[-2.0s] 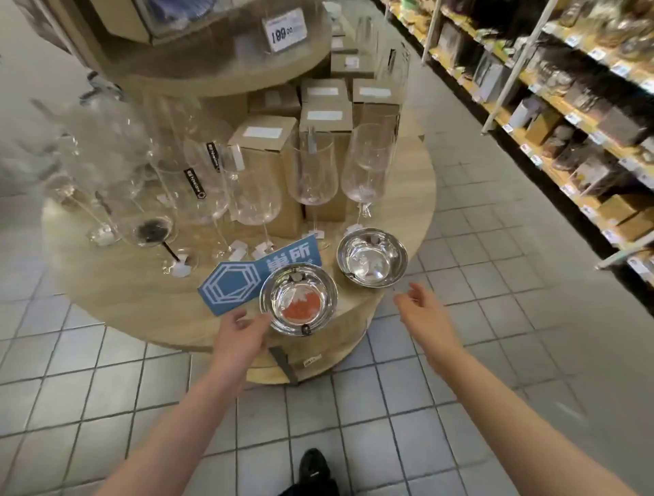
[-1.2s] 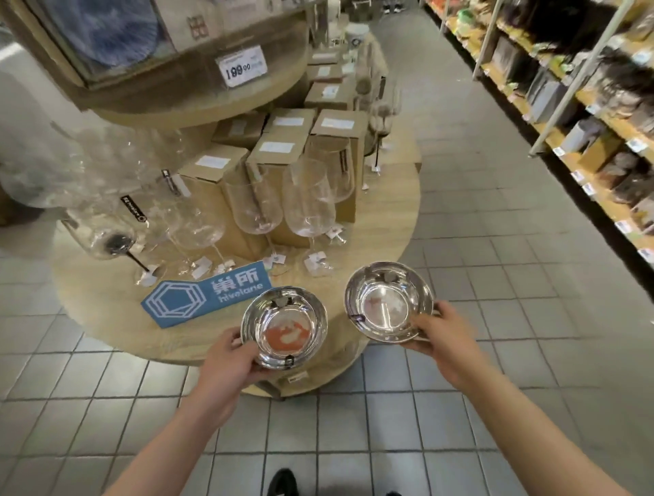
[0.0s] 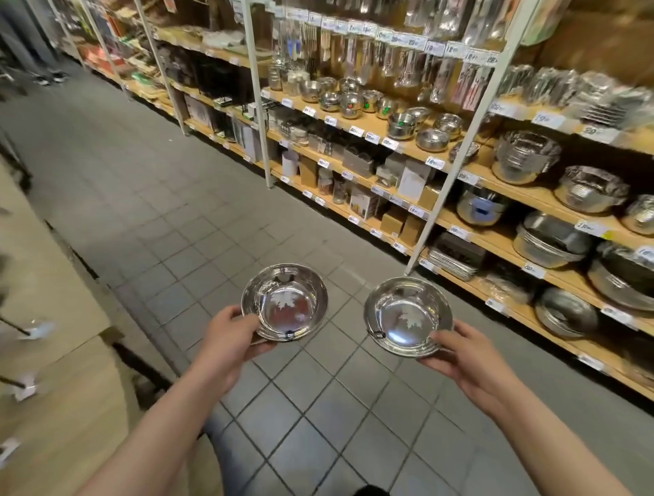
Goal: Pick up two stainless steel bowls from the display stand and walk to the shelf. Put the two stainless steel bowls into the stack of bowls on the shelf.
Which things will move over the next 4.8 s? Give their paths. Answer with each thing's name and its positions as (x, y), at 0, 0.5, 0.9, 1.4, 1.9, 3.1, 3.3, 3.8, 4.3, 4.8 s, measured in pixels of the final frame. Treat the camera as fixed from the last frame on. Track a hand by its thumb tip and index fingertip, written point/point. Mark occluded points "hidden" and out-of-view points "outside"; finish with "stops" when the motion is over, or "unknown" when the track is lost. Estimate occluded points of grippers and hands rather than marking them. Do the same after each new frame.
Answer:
polished steel bowl: (284, 302) (309, 208) (305, 158) (316, 116) (345, 106) (368, 111) (367, 113) hidden hidden hidden
polished steel bowl: (409, 316) (399, 220) (378, 163) (375, 126) (390, 112) (373, 110) stops
left hand: (262, 324)/(260, 314) (294, 221)/(294, 217) (294, 171)/(294, 166) (308, 123)/(305, 120) (335, 108)/(335, 107) (355, 114)/(357, 112) (355, 114)/(358, 116) (356, 120)/(355, 119) (357, 121)/(361, 119) (361, 121)/(361, 118)
right hand: (427, 337)/(424, 324) (414, 233)/(411, 225) (389, 173)/(387, 167) (384, 136)/(381, 133) (395, 118)/(394, 116) (380, 113)/(381, 113) (380, 116)/(380, 114) (369, 121)/(376, 123) (380, 122)/(379, 124) (373, 118)/(380, 116)

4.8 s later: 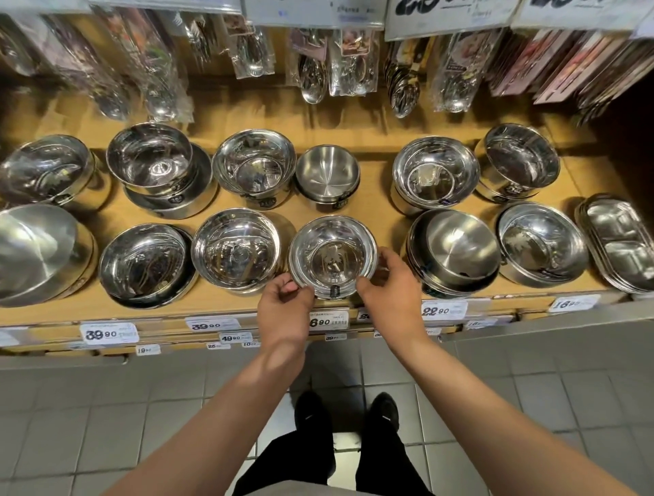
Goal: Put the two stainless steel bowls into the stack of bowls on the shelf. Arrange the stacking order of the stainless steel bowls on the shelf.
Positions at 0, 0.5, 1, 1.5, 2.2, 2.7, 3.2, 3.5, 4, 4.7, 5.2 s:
polished steel bowl: (543, 242) (543, 242) (543, 242) (543, 242) (543, 242) (543, 242) (543, 242) (543, 241) (547, 242) (557, 193) (543, 200)
left hand: (313, 288)/(304, 276) (311, 274)/(314, 256) (299, 268)/(292, 253) (299, 269)/(314, 266) (298, 268)/(300, 265) (390, 260)/(401, 266) (498, 218)/(514, 222) (485, 230)/(502, 230) (467, 234)/(484, 229) (404, 184)/(409, 177) (407, 187)/(398, 188)
right hand: (357, 278)/(364, 251) (363, 271)/(358, 243) (365, 264)/(358, 248) (370, 261)/(372, 274) (365, 266)/(361, 256) (530, 296)/(519, 284) (612, 262)/(606, 254) (570, 248)/(570, 245) (579, 240)/(581, 250) (578, 222)/(581, 199) (556, 232)/(554, 213)

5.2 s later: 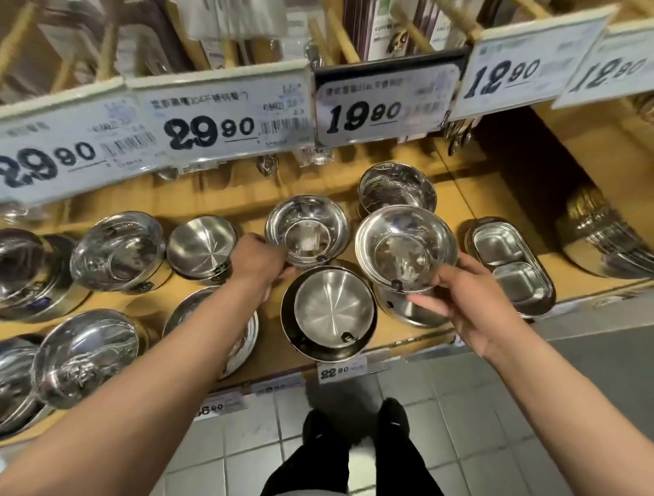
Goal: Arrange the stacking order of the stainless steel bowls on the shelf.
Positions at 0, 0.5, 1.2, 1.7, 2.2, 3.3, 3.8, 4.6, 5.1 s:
polished steel bowl: (406, 248) (377, 239) (299, 308) (236, 321) (202, 332) (202, 328) (202, 331) (204, 326) (208, 321)
polished steel bowl: (307, 230) (261, 250) (207, 343) (196, 332) hidden hidden hidden hidden hidden
left hand: (288, 246)/(278, 249) (225, 278)/(223, 278) (165, 359)/(169, 369) (169, 347)/(164, 343) (161, 371)/(175, 353) (179, 382)/(170, 336) (180, 387)/(174, 335) (179, 411)/(161, 344) (191, 378)/(178, 333)
right hand: (424, 279)/(421, 258) (416, 257)/(411, 260) (336, 326)/(327, 316) (267, 341)/(270, 323) (246, 327)/(239, 346) (242, 320)/(246, 312) (245, 336)/(237, 337) (240, 319)/(247, 282) (252, 324)/(239, 293)

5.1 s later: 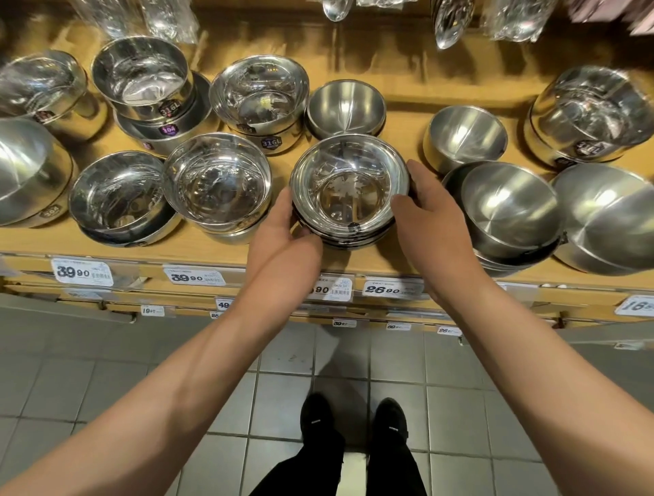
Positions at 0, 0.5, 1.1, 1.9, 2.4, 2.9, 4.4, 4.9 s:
left hand: (318, 240)/(313, 188) (308, 234)/(304, 183) (310, 233)/(302, 186) (329, 235)/(317, 183) (324, 229)/(304, 175) (309, 228)/(291, 176) (319, 232)/(294, 180) (319, 223)/(287, 179)
right hand: (400, 200)/(389, 164) (390, 198)/(410, 162) (379, 225)/(412, 167) (377, 227)/(391, 177) (373, 227)/(405, 165) (367, 230)/(405, 173) (378, 223)/(407, 174) (373, 210)/(390, 169)

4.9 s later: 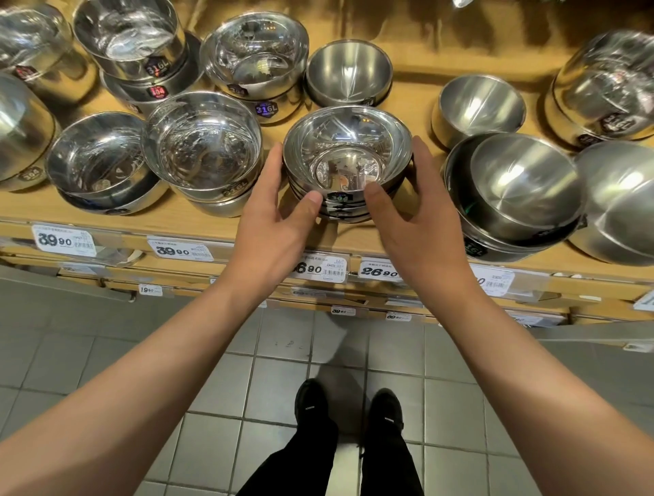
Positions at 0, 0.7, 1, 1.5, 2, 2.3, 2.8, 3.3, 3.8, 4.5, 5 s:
polished steel bowl: (514, 193) (514, 193) (514, 193) (514, 193) (514, 193) (514, 193) (514, 193) (514, 193) (514, 193) (514, 193) (493, 186)
small brushed steel bowl: (527, 183) (527, 183) (527, 183) (527, 183) (527, 183) (527, 183) (527, 183) (527, 183) (527, 183) (527, 183) (503, 173)
left hand: (312, 195)/(279, 146) (307, 198)/(283, 140) (303, 195)/(274, 141) (295, 180)/(298, 149) (299, 171)/(308, 158) (297, 170)/(307, 156) (293, 166)/(306, 152) (345, 215)/(357, 211) (492, 204)/(481, 207) (490, 223)/(491, 192) (473, 215)/(427, 204)
right hand: (370, 180)/(392, 136) (372, 183)/(393, 139) (374, 181)/(399, 137) (378, 177)/(395, 144) (384, 175)/(381, 148) (387, 174)/(379, 145) (391, 171)/(378, 149) (569, 271)/(540, 258) outside outside outside

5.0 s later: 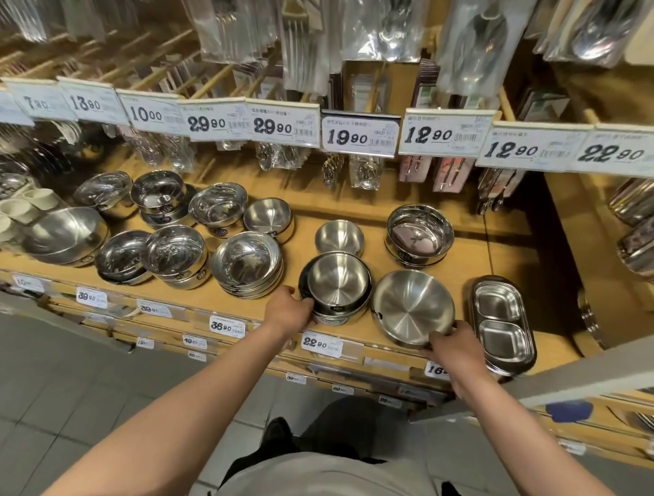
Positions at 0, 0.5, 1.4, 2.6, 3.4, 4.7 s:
polished steel bowl: (335, 285) (318, 288) (255, 264) (203, 300) (133, 247) (226, 252)
small brushed steel bowl: (338, 278) (323, 281) (258, 253) (219, 294) (278, 277) (291, 275)
left hand: (311, 302)/(296, 293) (297, 298)/(296, 303) (228, 285)/(231, 281) (169, 308)/(170, 298) (100, 263)/(100, 259) (199, 275)/(202, 261)
right hand: (430, 337)/(433, 327) (412, 311)/(416, 300) (338, 308)/(348, 296) (233, 297)/(244, 294) (275, 295)/(277, 284) (252, 257)/(271, 254)

